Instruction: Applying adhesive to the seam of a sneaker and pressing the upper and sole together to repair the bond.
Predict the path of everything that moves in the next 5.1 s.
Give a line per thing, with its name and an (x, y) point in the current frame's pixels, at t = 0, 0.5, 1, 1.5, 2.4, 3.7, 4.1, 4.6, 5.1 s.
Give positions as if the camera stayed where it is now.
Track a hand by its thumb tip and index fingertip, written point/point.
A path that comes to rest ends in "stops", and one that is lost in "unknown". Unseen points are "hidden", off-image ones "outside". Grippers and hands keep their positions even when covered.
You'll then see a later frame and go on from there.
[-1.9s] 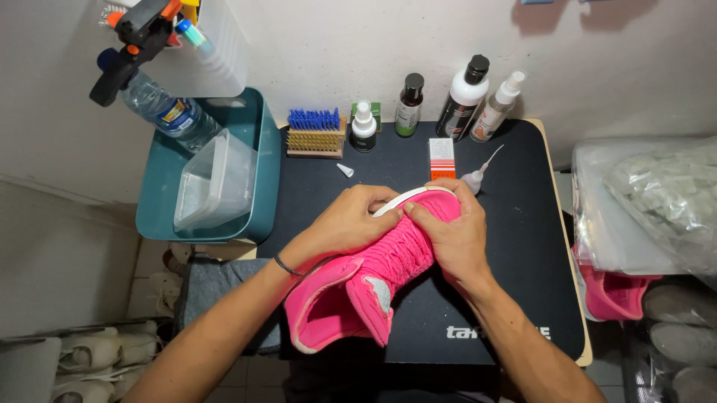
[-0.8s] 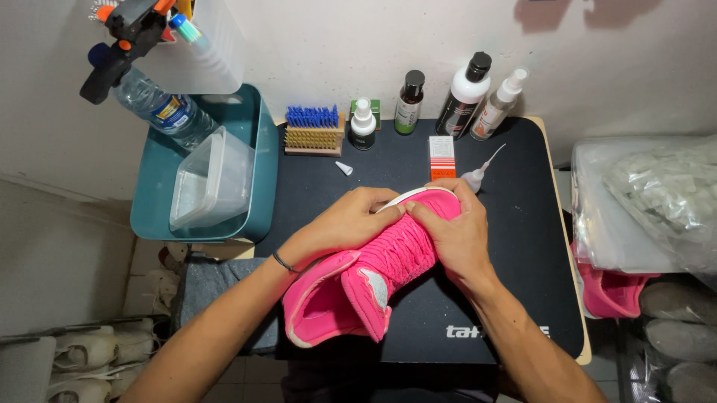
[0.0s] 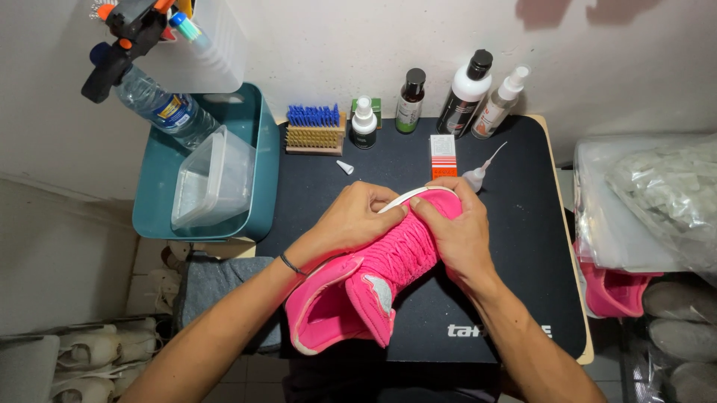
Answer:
small glue bottle with needle nozzle: (474, 178) (474, 178) (474, 178) (476, 185) (504, 191) (487, 195) stops
left hand: (406, 210)/(409, 209) (406, 206)/(408, 209) (407, 205)/(409, 208) (405, 204)/(405, 209) (396, 202)/(402, 217) (396, 202)/(397, 221) (394, 202)/(398, 220) (394, 203)/(394, 223) (394, 203)/(392, 222)
right hand: (409, 200)/(424, 184) (409, 200)/(424, 186) (457, 192)/(464, 189) (466, 192)/(481, 187) (501, 191)/(497, 192) (481, 193)/(484, 198) stops

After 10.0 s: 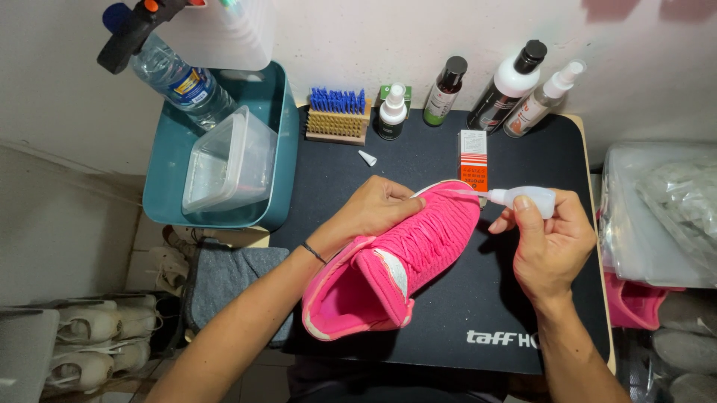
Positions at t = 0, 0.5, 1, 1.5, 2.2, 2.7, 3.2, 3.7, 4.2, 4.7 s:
pink sneaker with white sole: (393, 259) (393, 258) (391, 257) (392, 265) (403, 288) (412, 311) (420, 310) (407, 292) stops
small glue bottle with needle nozzle: (529, 201) (533, 200) (553, 198) (533, 202) (520, 179) (532, 180) stops
left hand: (421, 202)/(412, 225) (421, 201)/(417, 223) (421, 201)/(415, 225) (432, 202)/(414, 204) (447, 212)/(435, 220) (462, 232)/(455, 240) (463, 241)/(462, 237) (475, 231)/(474, 237) (483, 242)/(486, 237) (472, 241)/(473, 235)
right hand: (524, 197)/(524, 204) (528, 196)/(528, 203) (549, 195)/(544, 203) (523, 206)/(539, 197) (509, 193)/(541, 180) (478, 229)/(470, 222) (483, 230)/(481, 225) (474, 234)/(485, 222) (479, 235)/(482, 237) (479, 230)/(482, 234)

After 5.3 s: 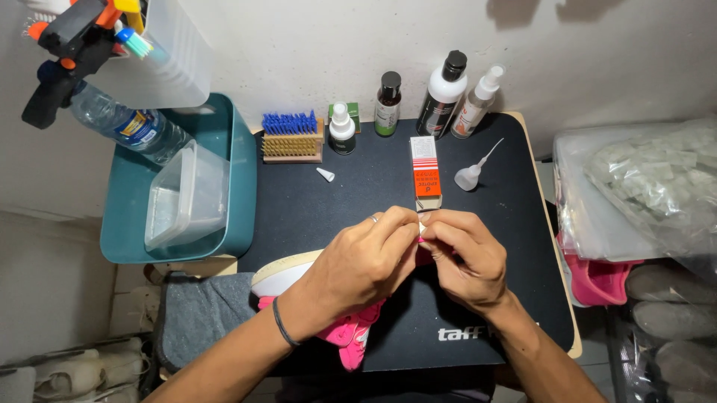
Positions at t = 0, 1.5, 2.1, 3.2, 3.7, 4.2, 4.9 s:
right hand: (419, 233)/(420, 234) (418, 227)/(418, 231) (416, 232)/(424, 223) (420, 224)/(423, 230) (421, 224)/(426, 220) stops

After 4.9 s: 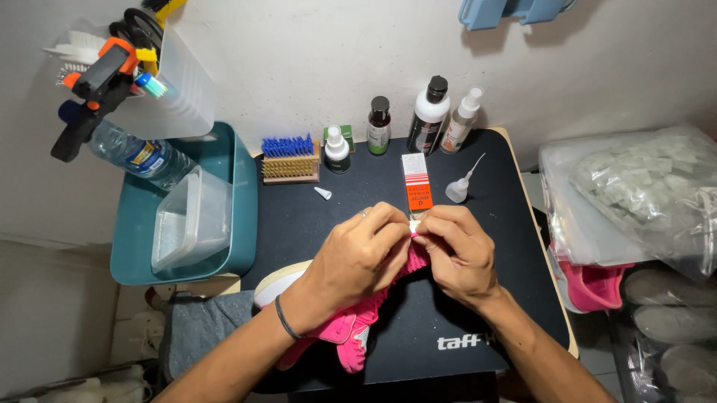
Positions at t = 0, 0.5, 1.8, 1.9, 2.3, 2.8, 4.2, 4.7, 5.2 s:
left hand: (409, 235)/(404, 239) (400, 226)/(400, 226) (396, 228)/(394, 229) (396, 227)/(393, 228) (396, 227)/(391, 231) (392, 231)/(393, 228) (395, 232)/(388, 236) (394, 236)/(388, 241) (396, 236)/(390, 242)
right hand: (417, 231)/(417, 232) (408, 220)/(406, 220) (405, 221)/(406, 223) (404, 221)/(405, 222) (401, 225)/(402, 224) (399, 227)/(400, 224) (396, 228)/(414, 226) (397, 227)/(419, 218) (400, 227)/(396, 223)

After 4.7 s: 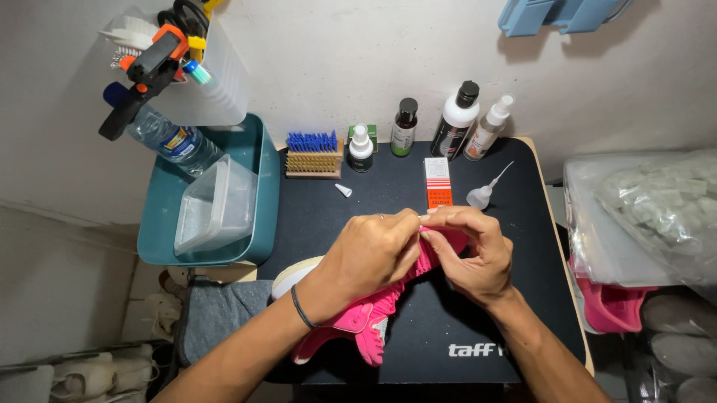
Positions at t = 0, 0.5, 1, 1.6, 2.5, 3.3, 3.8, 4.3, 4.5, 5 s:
left hand: (416, 236)/(410, 240) (419, 236)/(412, 241) (419, 240)/(414, 245) (418, 239)/(420, 236) (421, 237)/(419, 233) (424, 236)/(420, 229) stops
right hand: (421, 226)/(445, 219) (423, 227)/(420, 223) (423, 228)/(419, 227) (423, 229)/(422, 227) (421, 230)/(422, 228) (423, 230)/(428, 229) (422, 228)/(425, 229) (424, 231)/(429, 222) (427, 229)/(429, 225) (428, 228)/(430, 229)

